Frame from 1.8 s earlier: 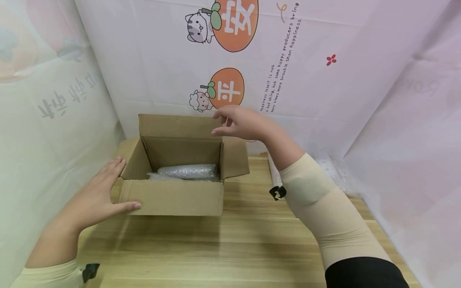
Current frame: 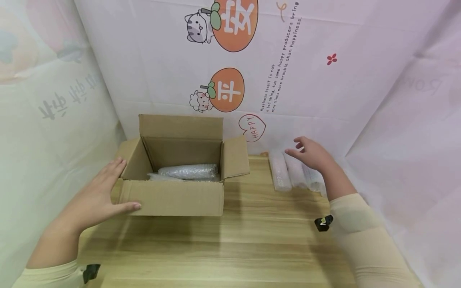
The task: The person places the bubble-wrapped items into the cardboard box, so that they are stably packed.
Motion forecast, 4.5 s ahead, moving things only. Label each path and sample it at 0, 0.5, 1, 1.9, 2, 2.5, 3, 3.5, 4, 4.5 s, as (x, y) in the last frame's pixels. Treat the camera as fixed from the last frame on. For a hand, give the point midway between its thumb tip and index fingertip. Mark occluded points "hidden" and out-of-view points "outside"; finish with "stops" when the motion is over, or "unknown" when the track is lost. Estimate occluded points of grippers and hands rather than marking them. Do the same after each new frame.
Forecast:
bubble-wrapped pale pink bottle: (279, 170) (279, 170) (279, 170) (275, 171) (274, 171) (277, 166) (277, 152) (272, 136) (257, 117) (238, 109)
right hand: (294, 145) (288, 158) (285, 165) (281, 171) (282, 171) (285, 164) (286, 153) (283, 138) (272, 125) (252, 116)

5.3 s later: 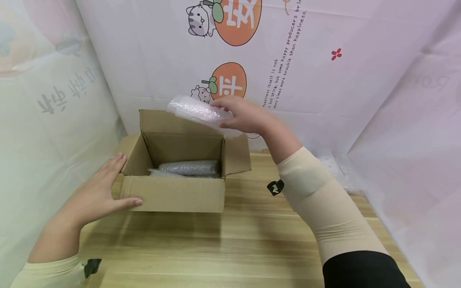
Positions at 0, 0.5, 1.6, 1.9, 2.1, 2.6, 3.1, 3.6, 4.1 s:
bubble-wrapped pale pink bottle: (202, 113) (189, 127) (191, 166) stops
right hand: (218, 116) (205, 128) (201, 138) (208, 132) (216, 126) (253, 117) (281, 121) (295, 140) (299, 156)

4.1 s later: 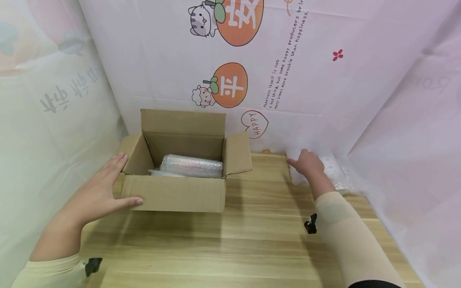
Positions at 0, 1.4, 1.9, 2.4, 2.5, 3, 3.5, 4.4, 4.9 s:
bubble-wrapped pale pink bottle: (297, 171) (292, 164) (290, 156) (282, 142) (279, 139) (266, 121) (247, 108) (199, 133) (188, 151)
right hand: (300, 157) (301, 168) (299, 155) (291, 144) (289, 142) (279, 126) (262, 114) (214, 135) (203, 153)

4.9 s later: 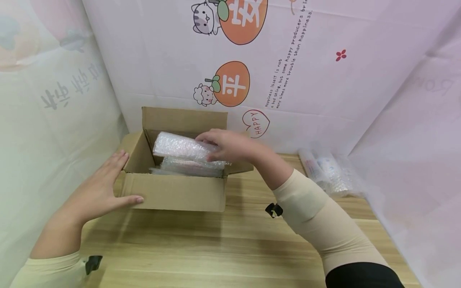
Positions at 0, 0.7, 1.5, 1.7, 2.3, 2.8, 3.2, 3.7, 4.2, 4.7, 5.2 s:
bubble-wrapped pale pink bottle: (189, 150) (186, 166) (190, 169) stops
right hand: (205, 152) (202, 164) (221, 142) (231, 135) (283, 121) (307, 135) (315, 148) (317, 165) (318, 171) (319, 171) (317, 164)

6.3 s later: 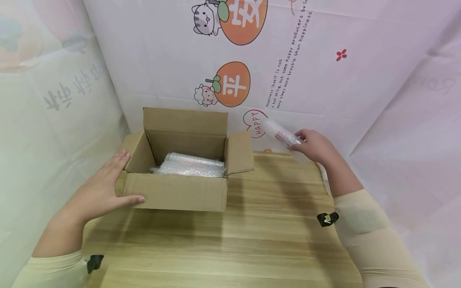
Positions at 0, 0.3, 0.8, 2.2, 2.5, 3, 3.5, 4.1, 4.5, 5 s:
bubble-wrapped tube with pink and teal print: (282, 134) (276, 126) (253, 107) (192, 137) (191, 146) (192, 150) stops
right hand: (297, 141) (289, 132) (270, 113) (207, 136) (205, 144) (205, 150) (207, 139) (265, 103) (304, 111) (325, 133)

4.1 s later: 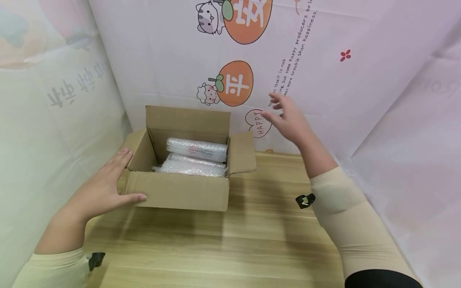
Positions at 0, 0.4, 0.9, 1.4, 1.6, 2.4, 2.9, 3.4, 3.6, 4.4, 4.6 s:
bubble-wrapped white bottle with blue marks: (332, 175) (332, 175) (332, 175) (332, 175) (332, 175) (332, 172) (332, 171) (331, 166) (328, 160) (306, 140) (299, 134)
right hand: (269, 103) (307, 111) (328, 133) (333, 157) (333, 165) (339, 176) (339, 177) (340, 172) (338, 166) (317, 145) (311, 139)

